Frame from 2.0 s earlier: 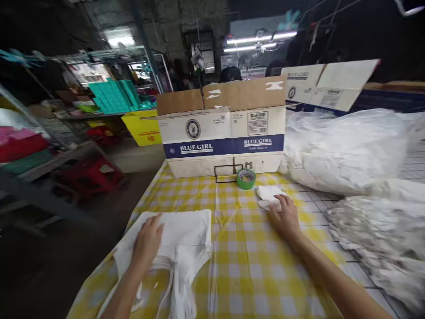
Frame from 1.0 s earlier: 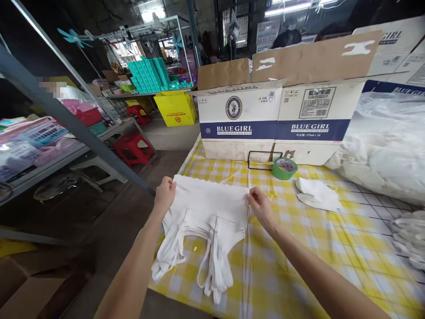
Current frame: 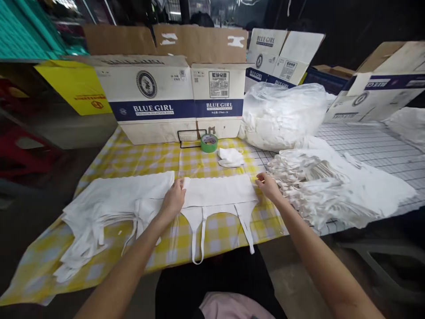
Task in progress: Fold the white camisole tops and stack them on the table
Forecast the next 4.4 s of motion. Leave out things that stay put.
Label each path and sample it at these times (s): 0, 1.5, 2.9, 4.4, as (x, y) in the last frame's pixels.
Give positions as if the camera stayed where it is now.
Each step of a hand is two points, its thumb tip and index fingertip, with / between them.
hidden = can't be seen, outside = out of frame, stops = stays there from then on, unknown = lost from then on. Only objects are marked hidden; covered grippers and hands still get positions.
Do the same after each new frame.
left hand: (184, 189)/(185, 182) (239, 221)/(244, 211) (241, 204)/(243, 208) (193, 226)/(194, 228)
right hand: (256, 179)/(257, 178) (246, 228)/(247, 230) (252, 204)/(250, 213) (204, 217)/(203, 221)

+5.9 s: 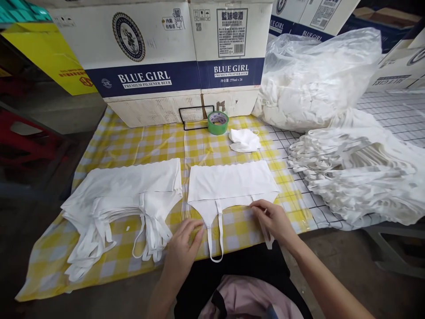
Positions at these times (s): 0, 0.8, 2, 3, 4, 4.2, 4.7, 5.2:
small folded white garment: (244, 140) (244, 140) (241, 136) (248, 151) (241, 235) (240, 236) (240, 233) (241, 232)
left hand: (202, 230)/(204, 226) (205, 221)/(204, 221) (234, 131)/(230, 138) (238, 136)/(240, 131) (220, 248)/(231, 251) (218, 255)/(230, 258) (226, 247)/(227, 236) (228, 241)/(226, 224)
right hand: (255, 207)/(251, 209) (290, 192)/(287, 188) (251, 135)/(254, 131) (275, 136)/(262, 137) (265, 256)/(254, 257) (266, 261)/(255, 259) (265, 260)/(257, 258) (265, 251)/(258, 241)

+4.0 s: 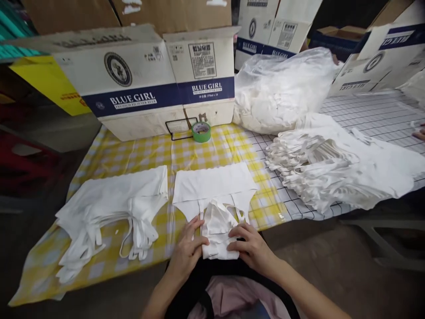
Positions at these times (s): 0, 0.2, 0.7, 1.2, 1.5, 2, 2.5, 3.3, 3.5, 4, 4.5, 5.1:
small folded white garment: (219, 230) (219, 233) (219, 230) (219, 229) (219, 229) (221, 228) (221, 228) (226, 235) (228, 231) (239, 223) (218, 230) (214, 224)
left hand: (199, 243)/(208, 245) (197, 250)/(208, 252) (204, 242)/(206, 232) (208, 237)/(206, 222) (208, 237)/(205, 222) (208, 237)/(203, 236) (210, 237)/(204, 241) (214, 236)/(204, 238) (214, 232)/(207, 232) (212, 216)/(206, 196) (212, 222)/(217, 206) (203, 232)/(200, 217)
right hand: (240, 247)/(228, 249) (241, 253)/(231, 252) (241, 252)/(233, 251) (241, 243)/(232, 233) (240, 238)/(234, 234) (243, 238)/(239, 230) (237, 227)/(234, 220) (219, 217)/(210, 216) (230, 230)/(220, 219) (232, 214)/(230, 212) (217, 222)/(219, 216) (222, 217)/(222, 213)

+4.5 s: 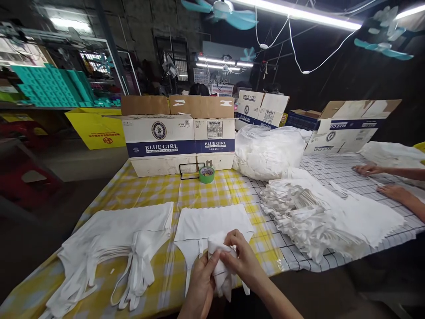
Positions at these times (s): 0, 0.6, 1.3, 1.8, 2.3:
small folded white garment: (222, 261) (220, 254) (220, 231) (218, 231) (216, 230)
left hand: (219, 251)/(222, 240) (210, 261)/(207, 249) (221, 233)/(217, 221) (216, 231)/(213, 220) (215, 229)/(214, 220)
right hand: (222, 253)/(224, 249) (227, 246)/(227, 245) (226, 224)/(223, 226) (227, 220)/(222, 218) (223, 219)/(214, 224)

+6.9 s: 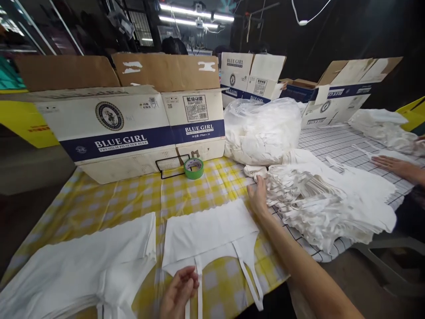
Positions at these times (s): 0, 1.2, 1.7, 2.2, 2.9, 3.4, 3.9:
left hand: (193, 275)/(192, 269) outside/(222, 314) (250, 266)/(253, 259) (248, 251)/(250, 256) outside outside (163, 290)/(165, 284)
right hand: (250, 186)/(256, 176) (266, 311)/(260, 294) (276, 276)/(270, 272) (275, 247)/(273, 249) (217, 287)/(206, 284) (206, 288)/(198, 290) (200, 275)/(198, 279)

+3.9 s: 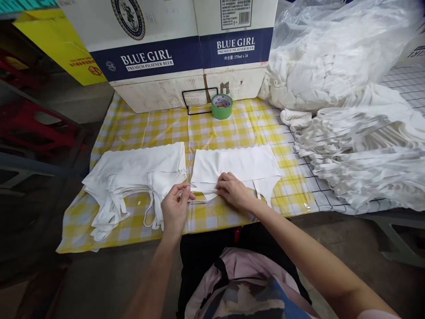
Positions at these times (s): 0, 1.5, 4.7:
white camisole top: (236, 167) (235, 166) (97, 232)
left hand: (190, 189)/(191, 187) (221, 198)/(223, 192) unknown
right hand: (219, 190)/(217, 192) (284, 193)/(281, 192) (143, 186)/(160, 192)

